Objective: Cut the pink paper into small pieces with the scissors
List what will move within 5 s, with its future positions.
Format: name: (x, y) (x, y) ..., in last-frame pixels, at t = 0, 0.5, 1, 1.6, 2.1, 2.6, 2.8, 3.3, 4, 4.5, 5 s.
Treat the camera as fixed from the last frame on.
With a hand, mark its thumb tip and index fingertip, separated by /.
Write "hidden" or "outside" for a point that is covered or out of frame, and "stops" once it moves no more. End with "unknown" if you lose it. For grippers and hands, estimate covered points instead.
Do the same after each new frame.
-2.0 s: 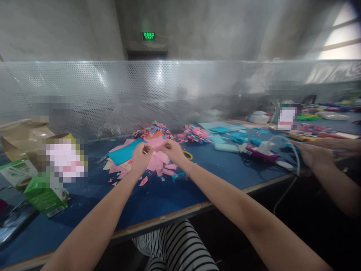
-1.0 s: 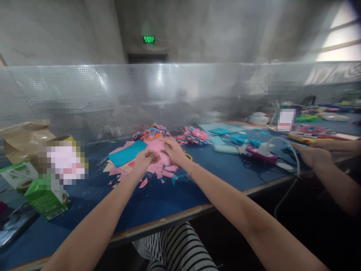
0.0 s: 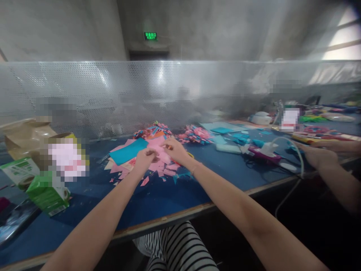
right hand: (165, 148)/(160, 148) (163, 150)/(160, 150) stops

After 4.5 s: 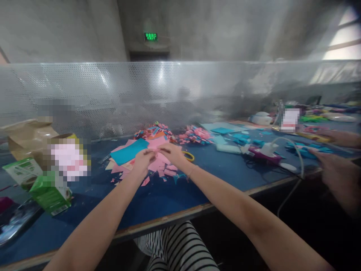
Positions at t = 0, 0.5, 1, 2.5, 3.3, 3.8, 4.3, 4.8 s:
right hand: (159, 151)/(156, 149) (161, 151)/(155, 151) (163, 152)/(157, 153) (164, 153)/(160, 148) (164, 151)/(165, 152) (164, 150)/(164, 151) stops

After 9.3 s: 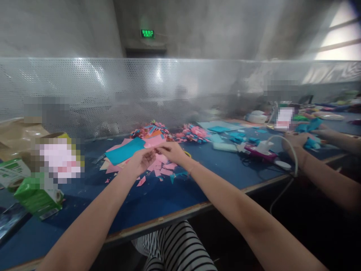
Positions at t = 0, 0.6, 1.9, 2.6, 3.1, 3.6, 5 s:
left hand: (153, 149)/(152, 149) (153, 151)/(153, 150) (153, 157)/(156, 157) (152, 156)/(158, 147) (156, 149)/(154, 149) (156, 148)/(153, 149) (158, 150)/(155, 155)

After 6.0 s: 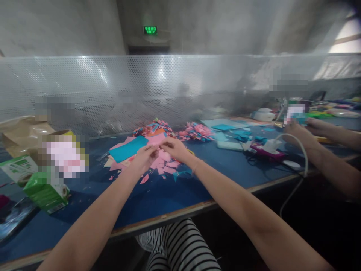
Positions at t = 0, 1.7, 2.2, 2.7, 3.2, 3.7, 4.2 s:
pink paper piece: (159, 145) (154, 151) stops
left hand: (159, 145)/(157, 147) (158, 149)/(155, 152) (159, 149)/(156, 151) (158, 151)/(154, 154) stops

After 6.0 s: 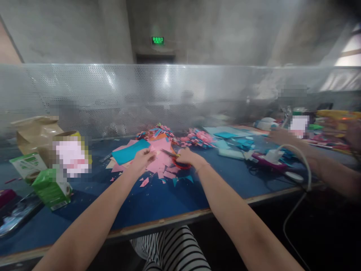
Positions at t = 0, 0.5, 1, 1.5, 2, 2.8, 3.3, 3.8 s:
pink paper piece: (153, 152) (151, 150) (146, 144) (146, 144) (148, 145) (147, 145) (146, 146) (149, 147)
scissors with red and yellow handles: (177, 157) (171, 156) (163, 153) (163, 154) (164, 155) (164, 154) (163, 155) (171, 152)
left hand: (158, 152)/(154, 153) (155, 149)/(152, 152) (149, 146)/(147, 147) (150, 146)/(148, 147) (151, 145)/(149, 146) (151, 145)/(148, 147) (149, 145)/(146, 146) (153, 148)/(150, 150)

